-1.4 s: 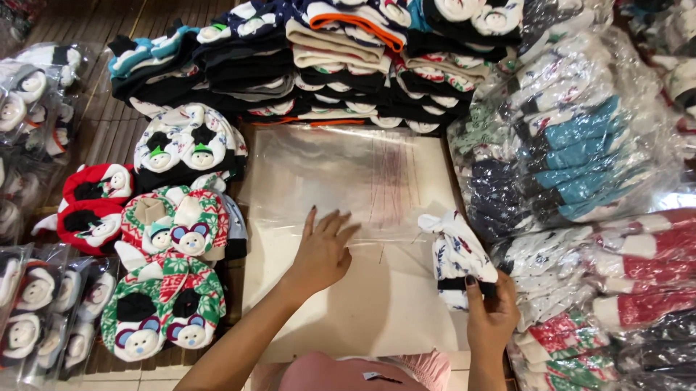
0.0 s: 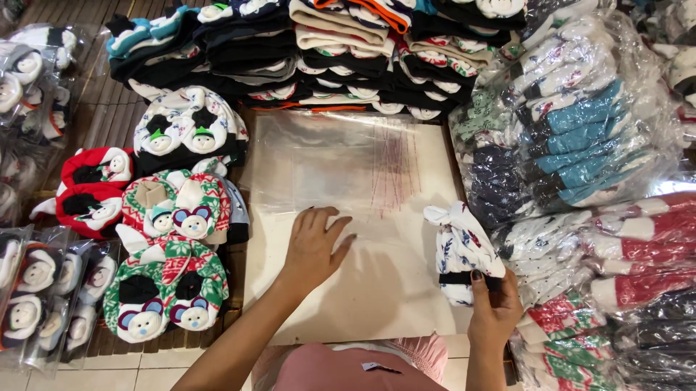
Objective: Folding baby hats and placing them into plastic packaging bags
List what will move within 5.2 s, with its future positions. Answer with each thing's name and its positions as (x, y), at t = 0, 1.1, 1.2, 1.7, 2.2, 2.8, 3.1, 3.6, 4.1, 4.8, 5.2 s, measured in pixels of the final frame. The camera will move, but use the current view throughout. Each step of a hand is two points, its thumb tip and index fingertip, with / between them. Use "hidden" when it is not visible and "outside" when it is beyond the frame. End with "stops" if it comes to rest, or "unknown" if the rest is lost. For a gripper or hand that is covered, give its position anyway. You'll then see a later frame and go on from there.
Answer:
white patterned baby hat with booties: (465, 254) (498, 257) (538, 260) (505, 278) (489, 267) (394, 295) (380, 282) (381, 285) (387, 273) (396, 245) (394, 242)
clear plastic packaging bag: (332, 176) (337, 185) (340, 192) (353, 234) (348, 234) (373, 249) (370, 241) (373, 240) (378, 237) (387, 227) (389, 224)
left hand: (352, 235)/(349, 218) (347, 221)/(329, 187) (337, 222)/(336, 198) (337, 252)/(344, 238) (325, 213)/(292, 175) (345, 246)/(343, 214) (352, 259)/(337, 206) (350, 237)/(355, 225) (346, 232)/(356, 219) (356, 238)/(361, 225) (360, 238)/(366, 215)
right hand: (477, 276)/(489, 262) (508, 290)/(530, 278) (545, 302)/(575, 286) (534, 311)/(552, 288) (512, 294)/(521, 270) (422, 327)/(420, 294) (411, 305)/(406, 280) (414, 306)/(404, 281) (407, 294)/(406, 277) (401, 278)/(413, 255) (405, 279)/(405, 256)

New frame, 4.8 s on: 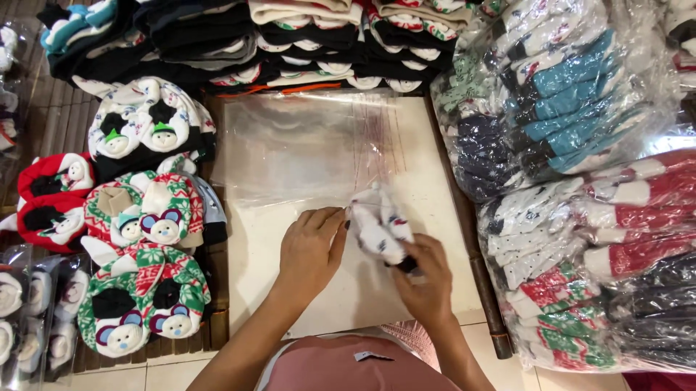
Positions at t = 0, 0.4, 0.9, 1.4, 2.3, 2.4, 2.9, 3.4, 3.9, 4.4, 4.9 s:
white patterned baby hat with booties: (384, 230) (381, 227) (370, 221) (380, 237) (353, 224) (353, 224) (350, 227) (348, 225) (346, 220) stops
clear plastic packaging bag: (372, 213) (373, 210) (359, 207) (363, 210) (353, 210) (352, 210) (348, 215) stops
left hand: (340, 228)/(345, 213) (344, 227)/(348, 202) (399, 257)/(401, 222) (367, 243)/(366, 198) (321, 267)/(319, 238) (325, 269)/(313, 236) (324, 279)/(308, 240) (319, 276)/(306, 242) (310, 261)/(306, 231) (308, 262)/(303, 236) (306, 261)/(306, 239)
right hand: (392, 264)/(402, 240) (396, 264)/(393, 241) (386, 257)/(378, 244) (399, 249)/(379, 237) (355, 277)/(374, 232) (359, 276)/(368, 246) (390, 273)/(398, 227) (395, 266)/(395, 225) (398, 247)/(399, 238) (394, 249)/(395, 230) (400, 249)/(395, 229)

